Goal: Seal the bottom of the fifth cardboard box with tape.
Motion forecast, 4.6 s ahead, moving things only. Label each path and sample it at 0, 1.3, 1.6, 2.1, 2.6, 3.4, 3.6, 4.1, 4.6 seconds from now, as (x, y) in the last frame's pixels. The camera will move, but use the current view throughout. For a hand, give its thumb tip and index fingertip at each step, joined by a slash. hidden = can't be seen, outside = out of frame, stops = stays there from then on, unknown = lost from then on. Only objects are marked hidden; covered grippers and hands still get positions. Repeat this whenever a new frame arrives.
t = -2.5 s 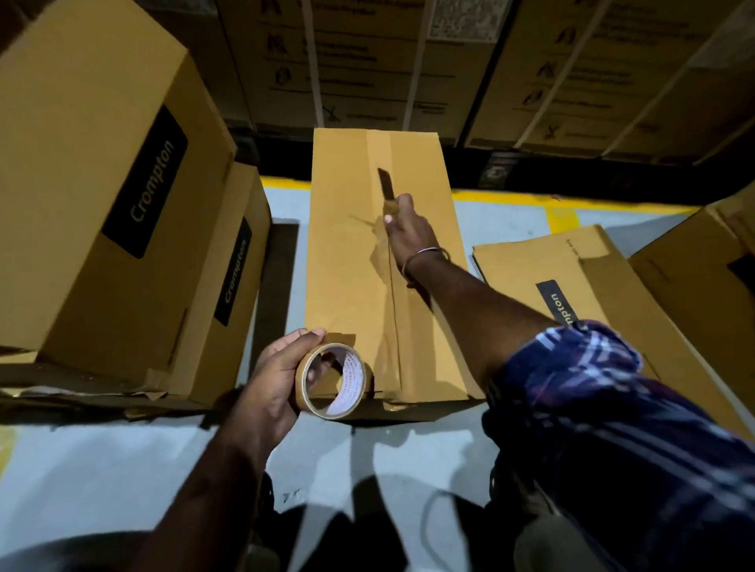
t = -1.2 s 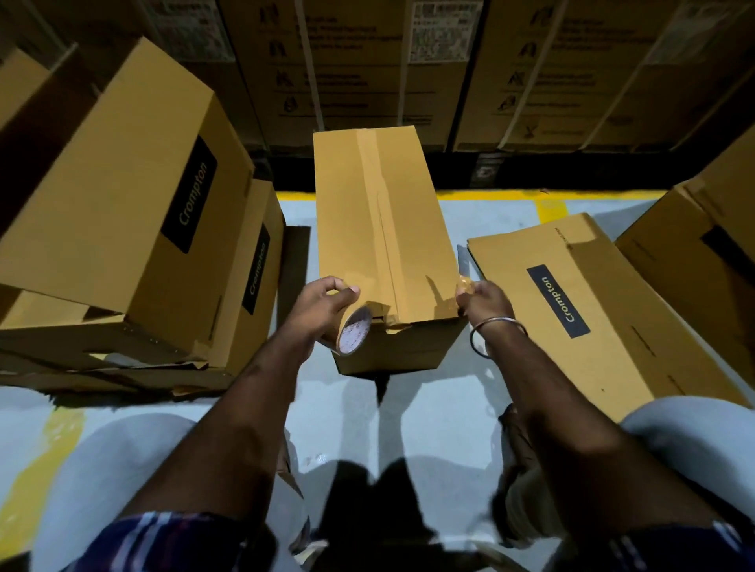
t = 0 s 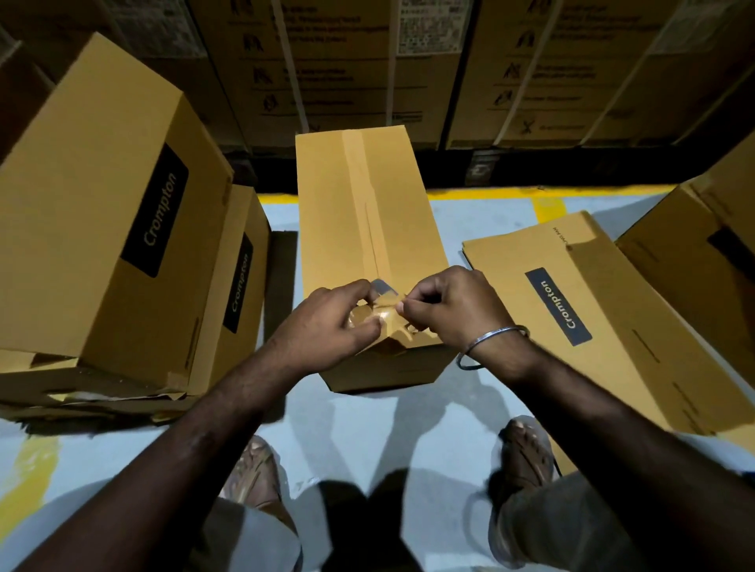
roll of brown packing tape: (368, 323) (197, 386) (210, 385) (212, 383) (212, 382) (211, 344) (221, 329) (241, 316) (242, 318)
cutter blade with tape-wrapped handle: (388, 295) hidden hidden (496, 301) (282, 371) (273, 391) (328, 304) (350, 284) (350, 284)
left hand: (386, 320)/(381, 303) (242, 364)/(244, 355) (248, 368)/(250, 357) (247, 364)/(246, 356) (252, 364)/(241, 360) (236, 309)/(225, 314) (246, 293)/(228, 292) (266, 279)/(240, 272) (268, 283)/(243, 277)
right hand: (397, 302)/(408, 319) (540, 325)/(542, 329) (476, 359)/(487, 361) (498, 310)/(491, 314) (287, 406)/(284, 406) (286, 420)/(274, 418) (336, 322)/(338, 303) (337, 349)/(332, 329) (284, 388)/(306, 362)

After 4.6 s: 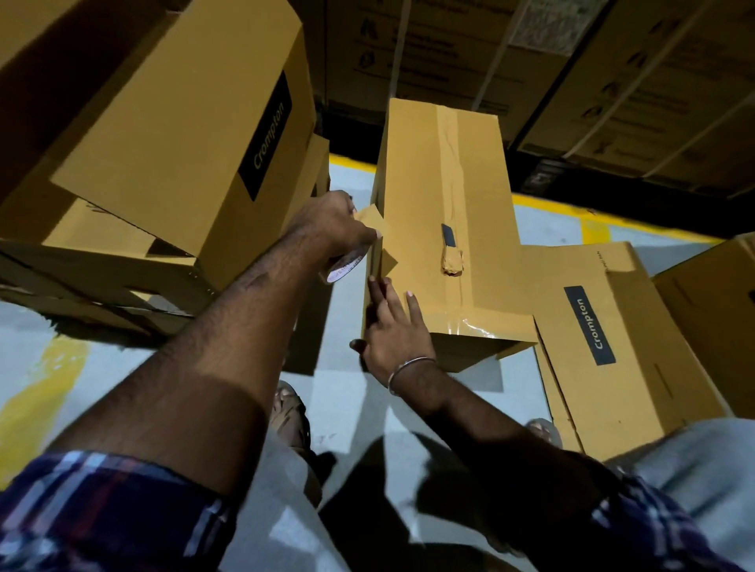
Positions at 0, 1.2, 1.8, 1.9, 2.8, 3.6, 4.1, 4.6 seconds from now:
roll of brown packing tape: (344, 259) (345, 256) (345, 259) (344, 258) (347, 260) (356, 259) (367, 260) (373, 263)
left hand: (380, 230)/(353, 219) (381, 224)/(353, 214) (386, 227)/(358, 217) (385, 226)/(357, 216) (388, 230)/(359, 219) (394, 233)/(368, 221) (409, 237)/(381, 225) (417, 241)/(390, 224)
right hand: (358, 337)/(376, 318) (376, 322)/(370, 310) (401, 324)/(410, 304) (401, 323)/(410, 303) (382, 317)/(380, 304) (441, 337)/(440, 313) (480, 335)/(504, 334) (466, 334)/(496, 321)

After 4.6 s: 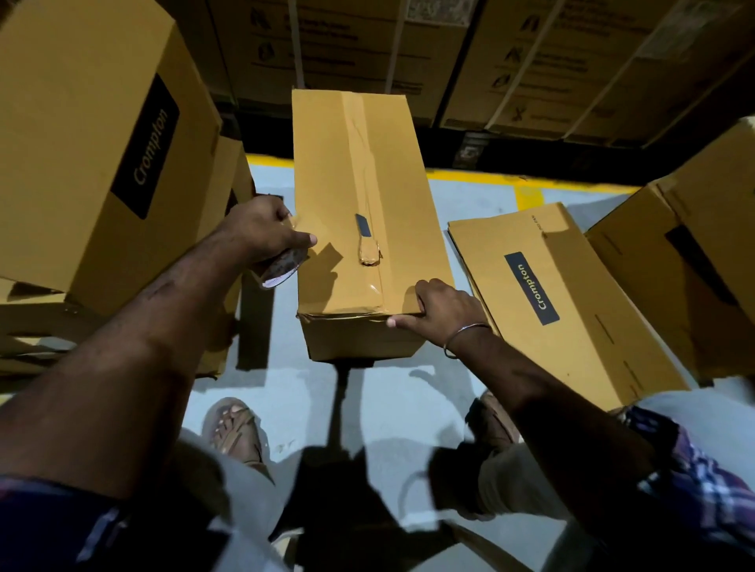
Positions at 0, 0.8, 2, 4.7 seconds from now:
taped brown cardboard box: (366, 215) (366, 215) (366, 215) (416, 254)
roll of brown packing tape: (278, 265) (275, 266) (265, 262) (404, 168)
cutter blade with tape-wrapped handle: (367, 241) (367, 241) (367, 241) (461, 264)
left hand: (318, 237)/(291, 223) (316, 238)/(288, 226) (299, 235)/(271, 215) (406, 189)/(420, 153)
right hand: (391, 321)/(421, 303) (451, 291)/(459, 316) (484, 297)/(479, 292) (440, 262)/(443, 263)

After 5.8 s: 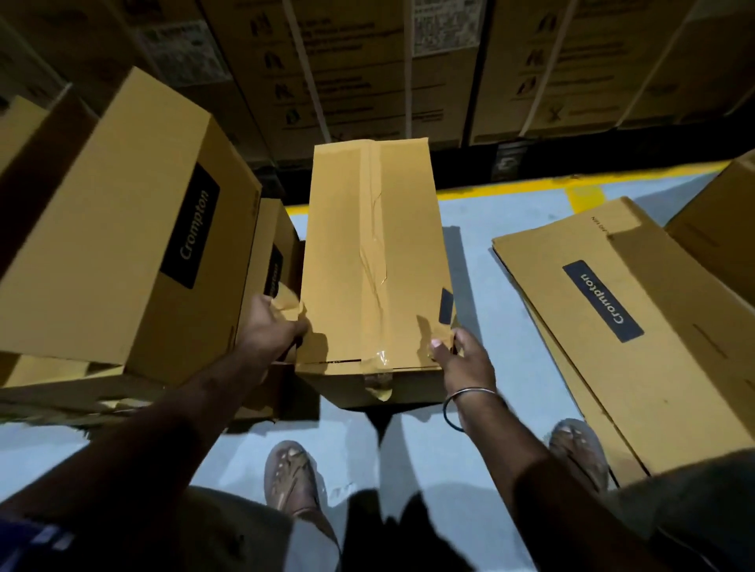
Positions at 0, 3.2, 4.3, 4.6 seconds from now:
taped brown cardboard box: (374, 265) (413, 255) stops
roll of brown packing tape: (281, 321) (247, 406) (267, 397) (265, 374)
cutter blade with tape-wrapped handle: (445, 321) hidden (340, 396) (344, 398)
left hand: (305, 327)/(283, 303) (282, 393)/(278, 391) (302, 372)/(290, 378) (293, 340)/(285, 353)
right hand: (429, 341)/(433, 341) (536, 338)/(549, 349) (347, 425)/(347, 417) (364, 439)/(351, 430)

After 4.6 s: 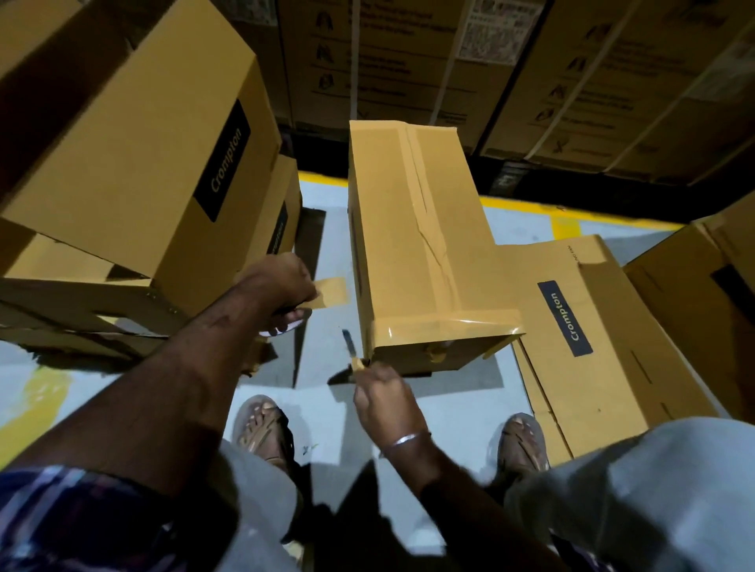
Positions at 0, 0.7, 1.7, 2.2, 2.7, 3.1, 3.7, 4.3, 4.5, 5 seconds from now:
roll of brown packing tape: (283, 317) (325, 286) (345, 292) (340, 293) (345, 293) (350, 291) (348, 287) stops
cutter blade with tape-wrapped handle: (353, 353) (435, 262) stops
left hand: (315, 291)/(306, 302) (357, 275)/(338, 256) (374, 270)/(356, 259) (369, 271)/(351, 261) (373, 272)/(356, 262) (376, 271)/(359, 260) (373, 264)/(357, 254) (368, 271)/(353, 255) stops
right hand: (366, 392)/(353, 384) (430, 291)/(433, 290) (390, 333)/(397, 325) (407, 342)/(403, 328) (475, 335)/(491, 321) (449, 338)/(472, 323) (524, 324)/(530, 319) (505, 322)/(504, 322) (503, 304)/(499, 324) (495, 306)/(514, 326)

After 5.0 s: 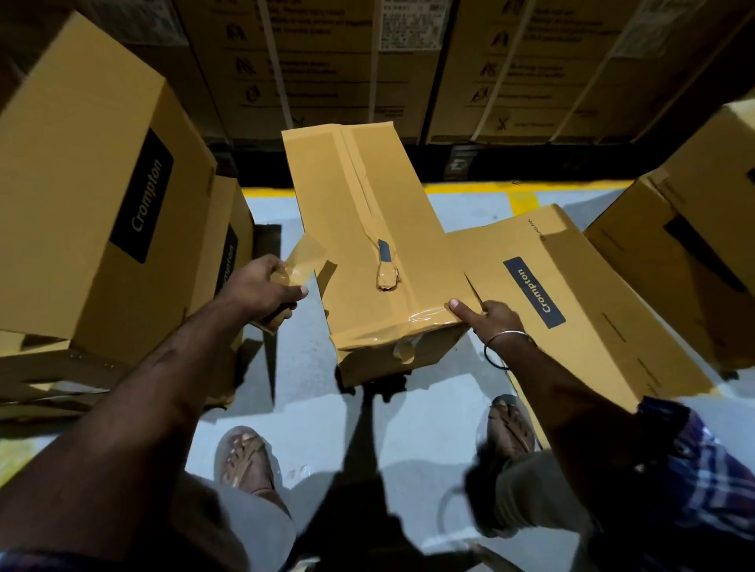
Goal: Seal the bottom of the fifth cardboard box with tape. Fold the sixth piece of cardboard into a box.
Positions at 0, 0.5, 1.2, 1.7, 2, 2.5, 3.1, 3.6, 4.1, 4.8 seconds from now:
taped brown cardboard box: (373, 244) (373, 244) (373, 244) (373, 244) (373, 244) (373, 244) (373, 244) (373, 244) (380, 237) (452, 246)
roll of brown packing tape: (275, 310) (277, 307) (288, 309) hidden hidden outside outside hidden hidden hidden
cutter blade with tape-wrapped handle: (386, 267) (386, 267) (379, 255) outside outside outside outside outside outside hidden
left hand: (306, 288)/(292, 272) (308, 287)/(295, 273) (325, 280)/(320, 280) outside unknown
right hand: (450, 299)/(476, 314) (404, 273)/(416, 269) (381, 268)/(391, 268) outside outside outside outside outside (464, 289)/(491, 296) (403, 260)/(428, 219)

